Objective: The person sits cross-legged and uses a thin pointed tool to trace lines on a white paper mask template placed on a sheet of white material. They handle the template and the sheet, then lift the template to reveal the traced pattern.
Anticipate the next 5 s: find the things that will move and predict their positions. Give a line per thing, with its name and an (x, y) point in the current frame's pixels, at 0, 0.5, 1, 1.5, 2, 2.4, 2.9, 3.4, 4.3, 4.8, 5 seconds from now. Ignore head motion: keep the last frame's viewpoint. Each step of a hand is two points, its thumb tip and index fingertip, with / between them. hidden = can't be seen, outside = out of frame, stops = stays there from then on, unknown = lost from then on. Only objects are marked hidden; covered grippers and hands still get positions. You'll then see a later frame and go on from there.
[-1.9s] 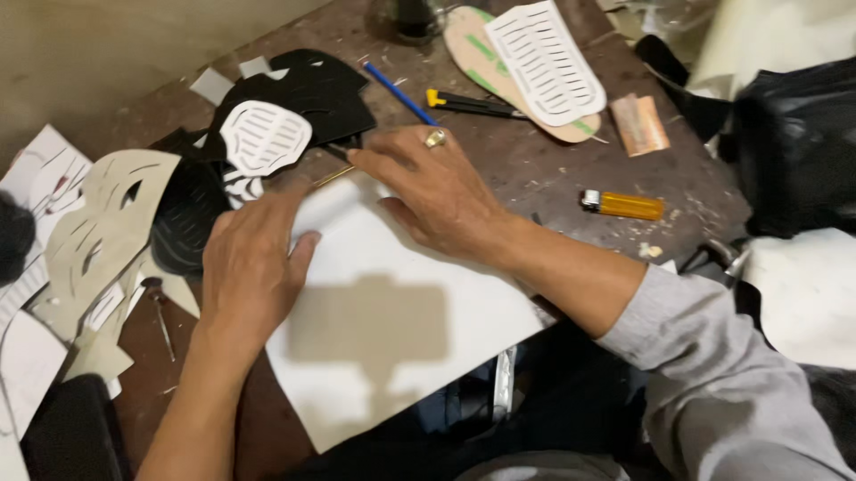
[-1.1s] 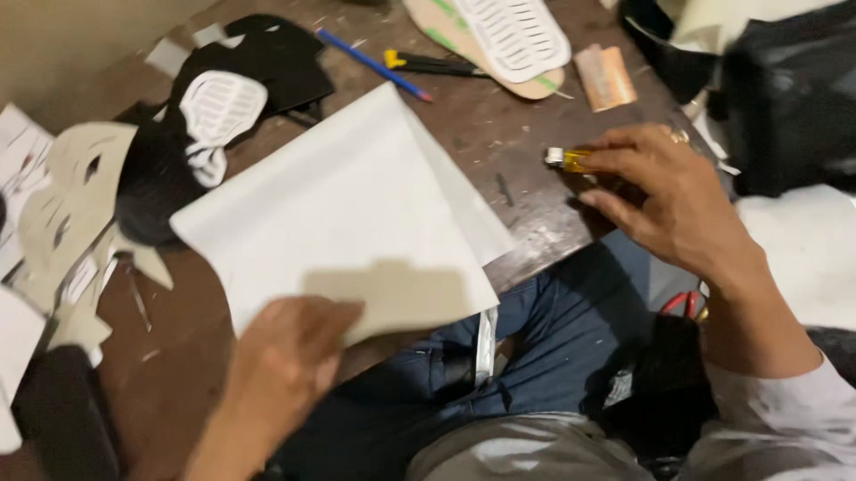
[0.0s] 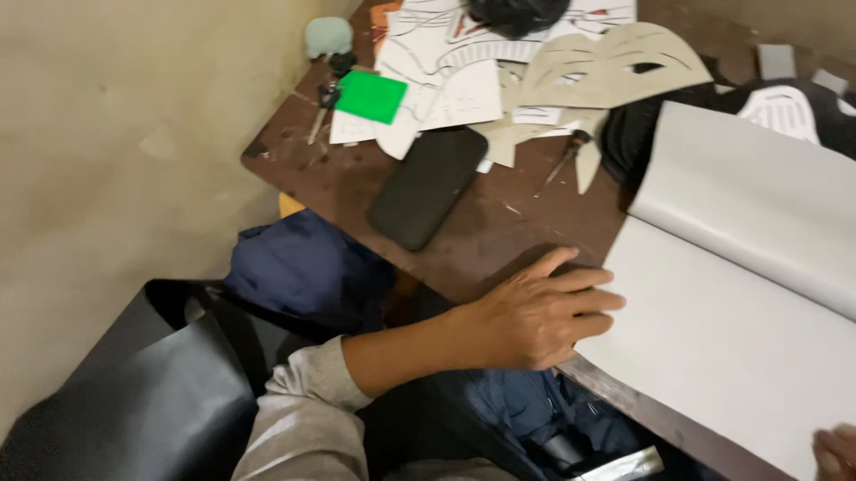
white material sheet: (742, 274) (742, 274) (742, 274) (742, 274) (742, 274) (742, 274) (742, 274) (742, 274) outside outside (833, 338)
left hand: (582, 344)/(592, 334) (523, 282)/(527, 258) (565, 285)/(572, 266) (654, 424)/(685, 392) (667, 443)/(685, 385) (613, 462)/(614, 416) outside (675, 400)/(702, 346) (675, 281)/(678, 278) (648, 361)/(666, 362) (644, 400)/(676, 409)
right hand: (802, 410)/(817, 402) (774, 390)/(788, 389) outside outside outside outside outside outside outside outside outside

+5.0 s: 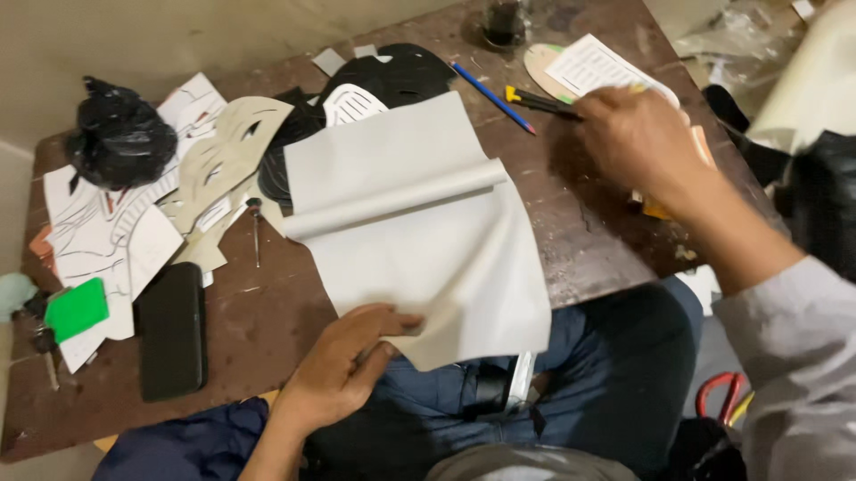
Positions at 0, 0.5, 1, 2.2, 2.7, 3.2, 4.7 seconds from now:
white material sheet: (415, 227) (392, 237) (405, 270) (394, 259) (411, 242) (412, 234) (388, 244)
tan insole with green print: (562, 76) (579, 90) stops
black mask cutout: (399, 73) (399, 73) (399, 73) (379, 106) (398, 99) stops
stack of black pieces with traced lines: (281, 160) (281, 160) (281, 160) (281, 160) (271, 159) (237, 148) (266, 162)
left hand: (393, 352)/(416, 337) (389, 331)/(386, 304) (384, 321)/(391, 301) (371, 311)/(378, 283) (418, 291)/(407, 275) (415, 279)/(415, 282) (373, 290)/(388, 263)
right hand: (584, 135)/(575, 120) (437, 218)/(407, 198) (420, 206)/(391, 201) (441, 134)/(400, 84) (316, 183)/(277, 170) (260, 155)/(231, 144) (475, 257)/(460, 215)

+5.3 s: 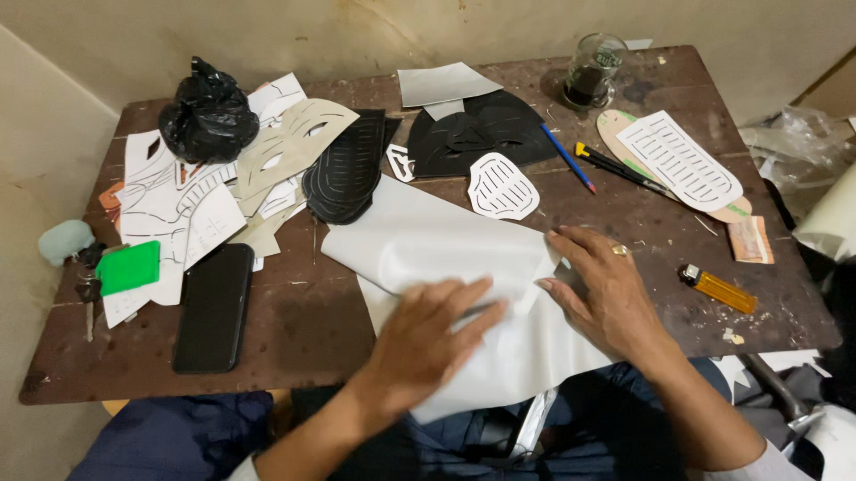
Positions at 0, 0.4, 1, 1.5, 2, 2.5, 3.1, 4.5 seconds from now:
left hand: (479, 344)/(504, 310) (447, 295)/(464, 293) (456, 251)/(456, 262) (455, 239)/(457, 248) (461, 273)/(470, 262) (461, 285)/(466, 229) (438, 248)/(441, 213) (478, 276)/(481, 277)
right hand: (545, 289)/(548, 248) (574, 278)/(572, 243) (569, 271)/(568, 270) (570, 270)/(563, 269) (575, 271)/(568, 270) (575, 272)/(567, 268) (574, 273)/(569, 272) (580, 270)/(573, 266)

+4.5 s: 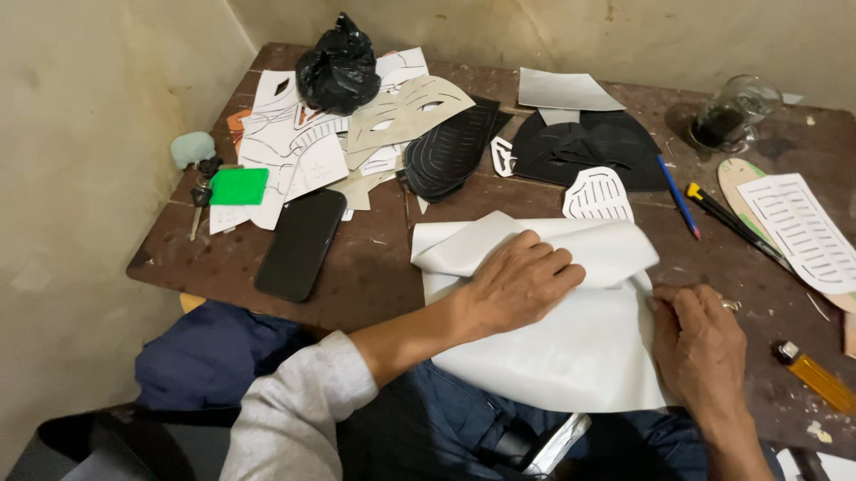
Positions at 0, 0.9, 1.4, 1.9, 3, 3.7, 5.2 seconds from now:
white material sheet: (542, 307) (556, 292) (558, 285) (566, 300) (558, 282) stops
stack of black pieces with traced lines: (451, 150) (445, 68) (428, 121) (399, 132) stops
beige mask template: (405, 115) (401, 91) (382, 92) stops
left hand: (560, 284)/(564, 286) (399, 125)/(409, 121) (421, 179)/(425, 162) (563, 261)/(559, 218) (449, 239)/(451, 206) (503, 406)/(481, 394) (490, 446)/(494, 429)
right hand: (663, 310)/(657, 303) (695, 311)/(696, 306) (688, 310)/(687, 304) (696, 314)/(707, 314) (741, 369)/(739, 364) (567, 412)/(590, 394) (514, 476)/(508, 458)

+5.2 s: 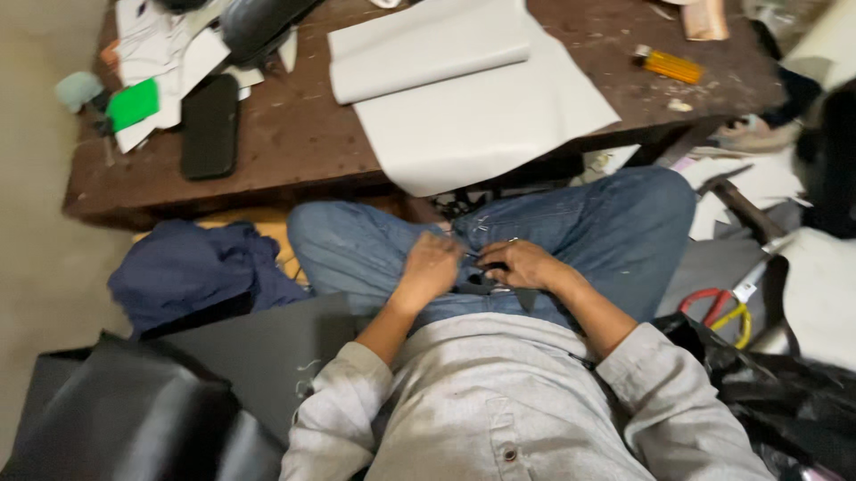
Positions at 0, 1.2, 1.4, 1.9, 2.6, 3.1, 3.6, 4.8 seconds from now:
clear plastic container with paper scraps: hidden hidden hidden (746, 55) (735, 138) (846, 179) outside (742, 143)
left hand: (460, 269)/(460, 256) (422, 156)/(441, 142) (461, 194)/(455, 165) (625, 233)/(634, 208) (700, 233)/(721, 214) (718, 230)/(748, 198) (765, 249)/(834, 176) (658, 191)/(667, 178)
right hand: (484, 281)/(477, 272) (550, 150)/(549, 140) (541, 177)/(547, 159) (740, 152)/(723, 157) (710, 196)/(711, 187) (804, 268)/(821, 246) (785, 277)/(824, 254) (715, 242)/(737, 220)

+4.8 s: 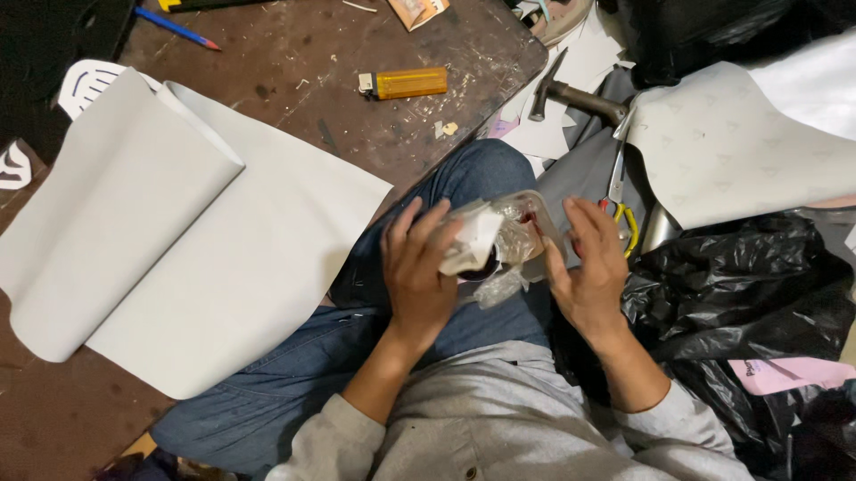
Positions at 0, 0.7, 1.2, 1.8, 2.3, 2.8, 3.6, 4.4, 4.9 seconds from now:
white material sheet: (187, 227) (187, 227) (187, 227) (187, 227) (187, 227) (187, 227) (172, 246) (132, 258) (189, 235)
clear plastic container with paper scraps: (498, 240) (483, 244) (499, 237) (576, 196) (554, 107) hidden hidden hidden hidden
thin pointed brass tool: hidden hidden hidden (663, 194) (636, 159) (610, 126) (370, 184) (421, 178) (319, 200)
left hand: (463, 255)/(466, 227) (448, 250)/(472, 222) (506, 303)/(496, 228) (499, 285)/(497, 229) (444, 312)/(445, 286) (349, 342)/(356, 316) (335, 279)/(347, 236) (295, 311)/(260, 282) (74, 281)/(0, 237)
right hand: (551, 243)/(557, 217) (507, 267)/(499, 258) (601, 213)/(601, 182) (609, 205)/(606, 216) (571, 134)/(563, 145) (594, 113)/(591, 115) (350, 201)/(355, 201) (392, 175)/(375, 162) (308, 213)/(287, 204)

